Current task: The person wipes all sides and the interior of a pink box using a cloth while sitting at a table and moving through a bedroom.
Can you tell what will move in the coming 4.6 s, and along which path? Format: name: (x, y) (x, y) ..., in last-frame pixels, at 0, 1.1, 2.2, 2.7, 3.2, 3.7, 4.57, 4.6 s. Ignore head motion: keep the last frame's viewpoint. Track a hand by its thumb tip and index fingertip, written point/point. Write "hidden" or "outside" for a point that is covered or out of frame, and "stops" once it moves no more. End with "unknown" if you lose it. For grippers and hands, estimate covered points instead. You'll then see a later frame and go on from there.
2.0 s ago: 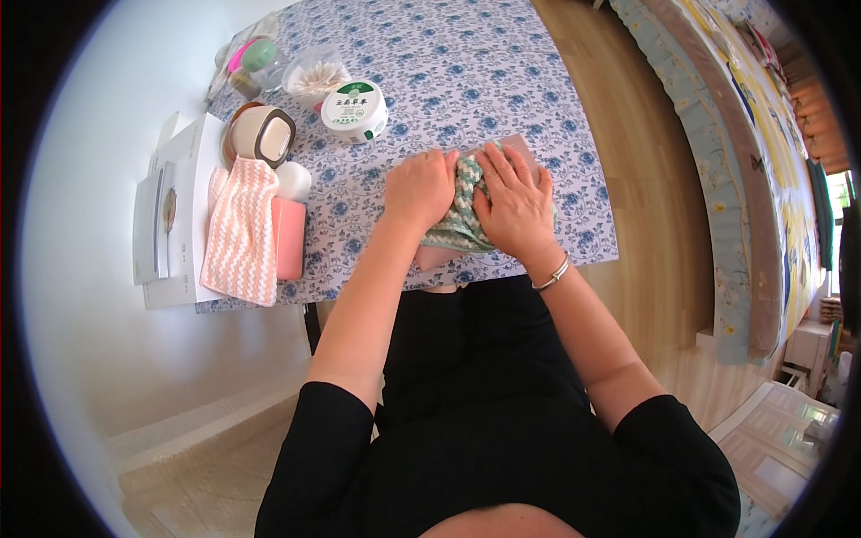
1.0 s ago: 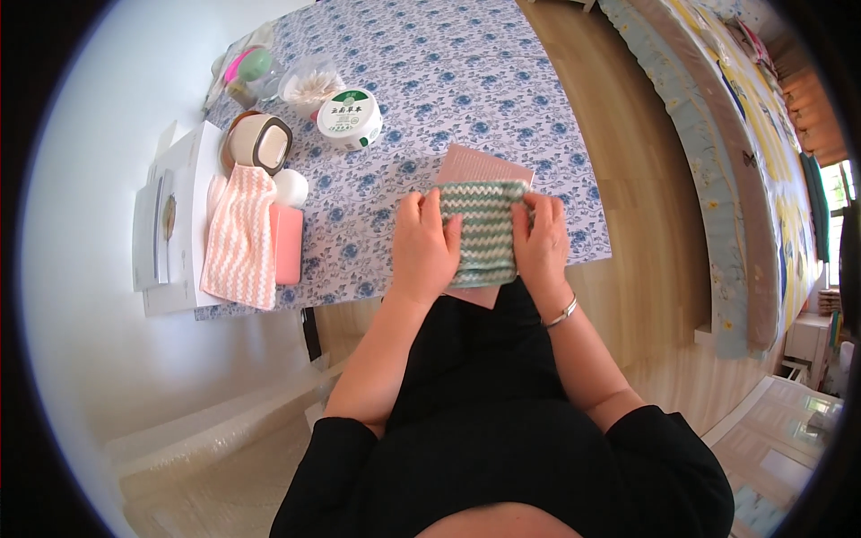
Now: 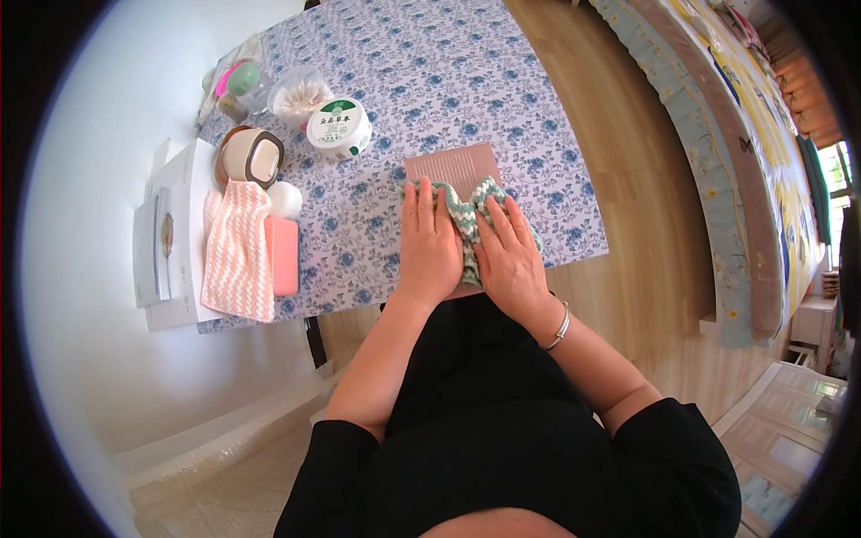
pink box: (460, 219) (461, 217) (452, 223) (454, 223) (455, 224) (452, 223) (452, 250) (451, 251)
green and white zigzag cloth: (468, 226) (452, 201) (449, 191) (447, 194) (445, 190) (440, 177) (446, 212) (442, 211)
left hand: (453, 223)/(439, 191) (444, 223)/(416, 192) (429, 185)/(419, 157) (439, 211)/(418, 181) (435, 197)/(423, 167) (423, 160)/(414, 168) (414, 186)/(405, 194) (412, 187)/(403, 195)
right hand: (480, 247)/(481, 215) (461, 196)/(486, 152) (458, 200)/(471, 160) (460, 193)/(475, 156) (460, 200)/(471, 160) (447, 170)/(457, 137) (458, 241)/(468, 196) (456, 237)/(465, 192)

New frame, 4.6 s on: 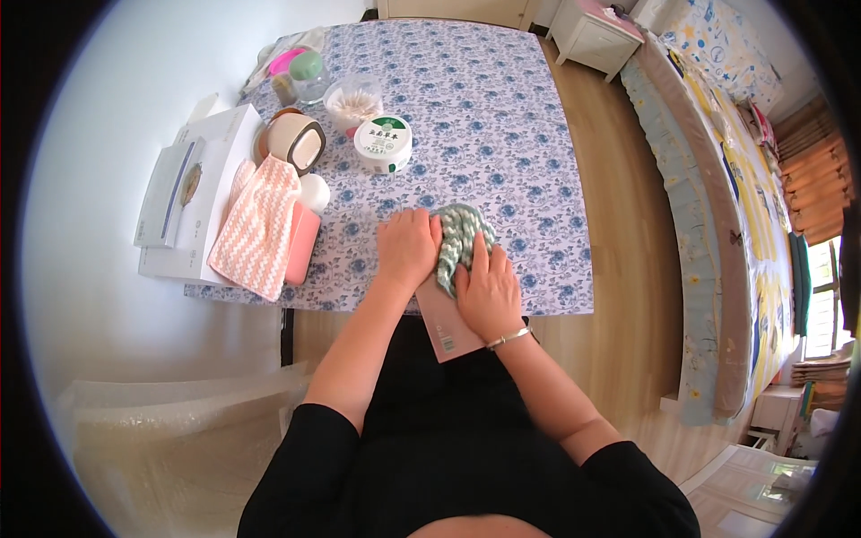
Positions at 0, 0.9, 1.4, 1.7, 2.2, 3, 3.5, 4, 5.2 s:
pink box: (457, 282) (466, 294) (459, 259) (466, 256) (467, 259) (467, 254) (463, 253) (463, 248) (460, 246)
green and white zigzag cloth: (459, 245) (471, 274) (453, 233) (456, 237) (441, 255) (475, 252) (492, 255) (484, 240) (435, 242)
left hand: (437, 217)/(426, 222) (452, 256)/(449, 223) (423, 226)/(394, 206) (437, 240)/(418, 206) (435, 259)/(426, 224) (463, 253)/(452, 214) (480, 251)/(472, 210) (477, 241)/(465, 206) (403, 235)/(386, 212)
right hand: (465, 271)/(483, 233) (485, 304)/(506, 276) (492, 230)/(491, 213) (484, 233)/(485, 220) (451, 245)/(457, 235) (494, 256)/(505, 232) (516, 258)/(538, 246) (499, 242)/(519, 210) (444, 248)/(448, 213)

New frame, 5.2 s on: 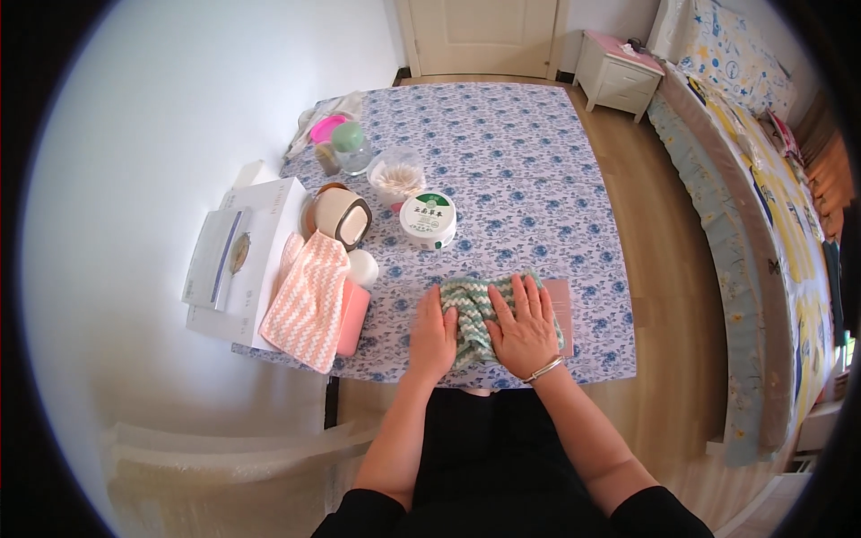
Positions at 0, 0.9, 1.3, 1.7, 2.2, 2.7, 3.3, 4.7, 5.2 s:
pink box: (506, 319) (509, 319) (508, 319) (509, 325) (504, 347) (483, 375) (488, 361) (548, 345) (518, 338)
green and white zigzag cloth: (482, 316) (476, 304) (474, 303) (470, 304) (476, 309) (479, 326) (500, 315) (525, 333) (525, 333)
left hand: (451, 309)/(433, 286) (455, 305)/(441, 281) (454, 313)/(438, 290) (463, 365)/(447, 349) (462, 349)/(437, 335) (452, 342)/(446, 331) (466, 312)/(451, 312) (541, 388)/(547, 362) (469, 336)/(475, 325)
right hand: (490, 322)/(493, 288) (475, 279)/(490, 285) (474, 279)/(489, 286) (485, 278)/(498, 289) (497, 302)/(515, 306) (492, 344)/(518, 323) (515, 332)/(530, 323) (566, 364)/(581, 335) (531, 369)/(548, 346)

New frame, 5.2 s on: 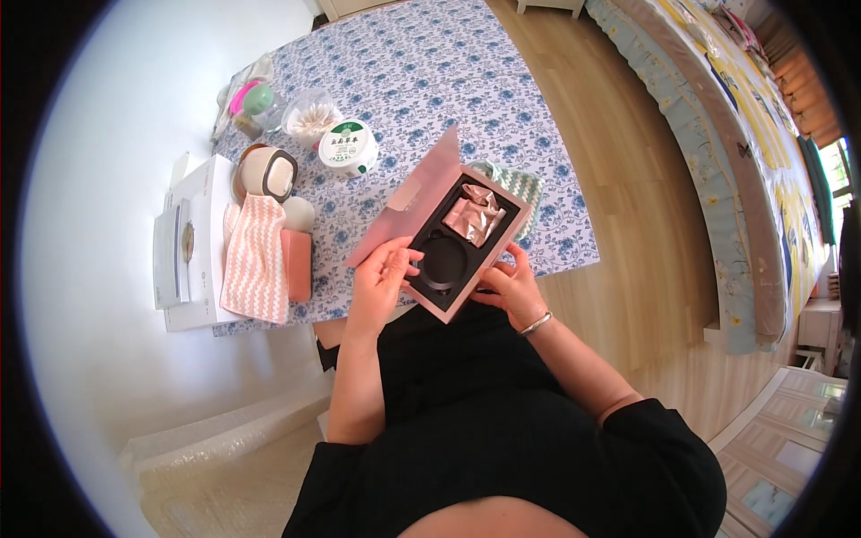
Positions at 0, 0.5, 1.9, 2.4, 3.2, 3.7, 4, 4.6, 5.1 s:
pink box: (460, 242) (444, 241) (397, 205) (384, 202) (371, 196) stops
left hand: (404, 251)/(411, 238) (357, 246)/(362, 250) (394, 272)/(384, 245) (386, 257)/(376, 226) (352, 237)/(349, 223) (358, 247)/(356, 234) (361, 251)/(359, 236) (364, 254)/(362, 243) (376, 258)/(366, 230)
right hand: (481, 271)/(499, 244) (476, 269)/(494, 245) (449, 237)/(442, 202) (437, 223)/(416, 196) (415, 209)/(408, 187) (403, 225)/(395, 203) (404, 226)/(396, 207) (405, 229)/(395, 213) (419, 205)/(419, 178)

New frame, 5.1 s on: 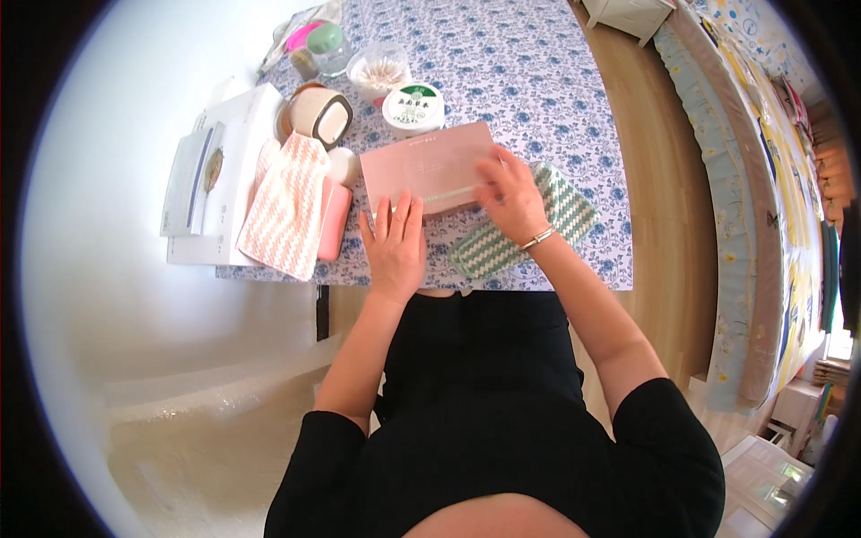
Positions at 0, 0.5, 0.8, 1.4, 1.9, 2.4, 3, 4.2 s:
pink box: (428, 169) (429, 190) (392, 178) (434, 258) (487, 344) (502, 289) (539, 157) (787, 329)
green and white zigzag cloth: (523, 226) (523, 226) (523, 228) (599, 226) (530, 339) (634, 201) (587, 127) hidden
left hand: (417, 232)/(415, 201) (424, 245)/(394, 211) (406, 234)/(374, 213) (420, 294)/(403, 261) (473, 376)/(464, 326) (481, 315)/(464, 281) (492, 146)/(523, 139) (783, 323)/(777, 316)
right hand: (476, 189)/(482, 162) (482, 178)/(475, 209) (501, 208)/(528, 201) (643, 233)/(625, 212) (489, 355)/(480, 329) (642, 181)/(635, 193) (577, 159)/(596, 147) unknown

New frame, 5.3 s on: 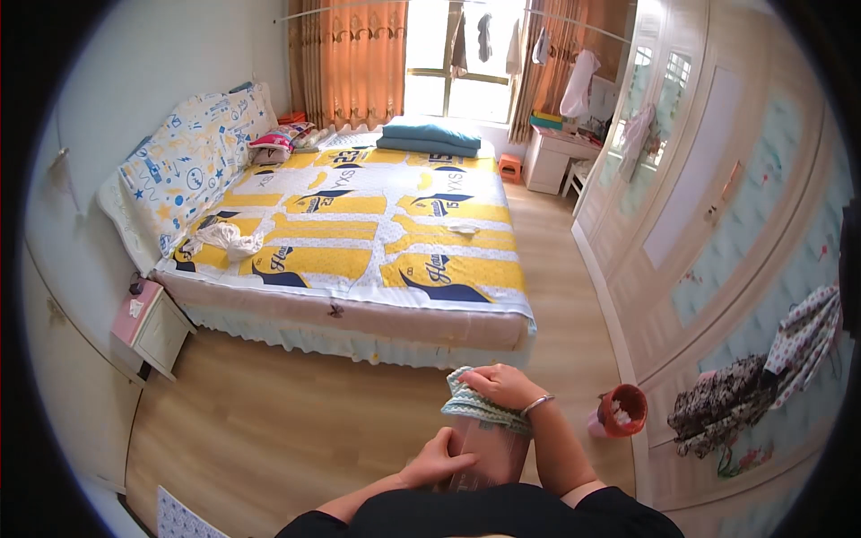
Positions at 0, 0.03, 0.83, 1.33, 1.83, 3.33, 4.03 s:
pink box: (487, 444) (484, 437) (479, 292) (407, 265) (294, 270) (172, 267) (169, 269)
green and white zigzag cloth: (484, 403) (480, 396) (504, 274) (434, 263) (330, 272) (162, 250) (191, 259)
left hand: (475, 458)/(459, 448) (474, 451)/(458, 441) (478, 306)/(457, 298) (406, 278)/(387, 278) (278, 267)/(271, 274) (160, 271)/(154, 273) (159, 265)/(161, 269)
right hand: (466, 376)/(463, 381) (464, 365)/(461, 374) (513, 248)/(493, 259) (427, 251)/(414, 266) (321, 267)/(317, 271) (157, 250)/(160, 251) (180, 254)/(192, 263)

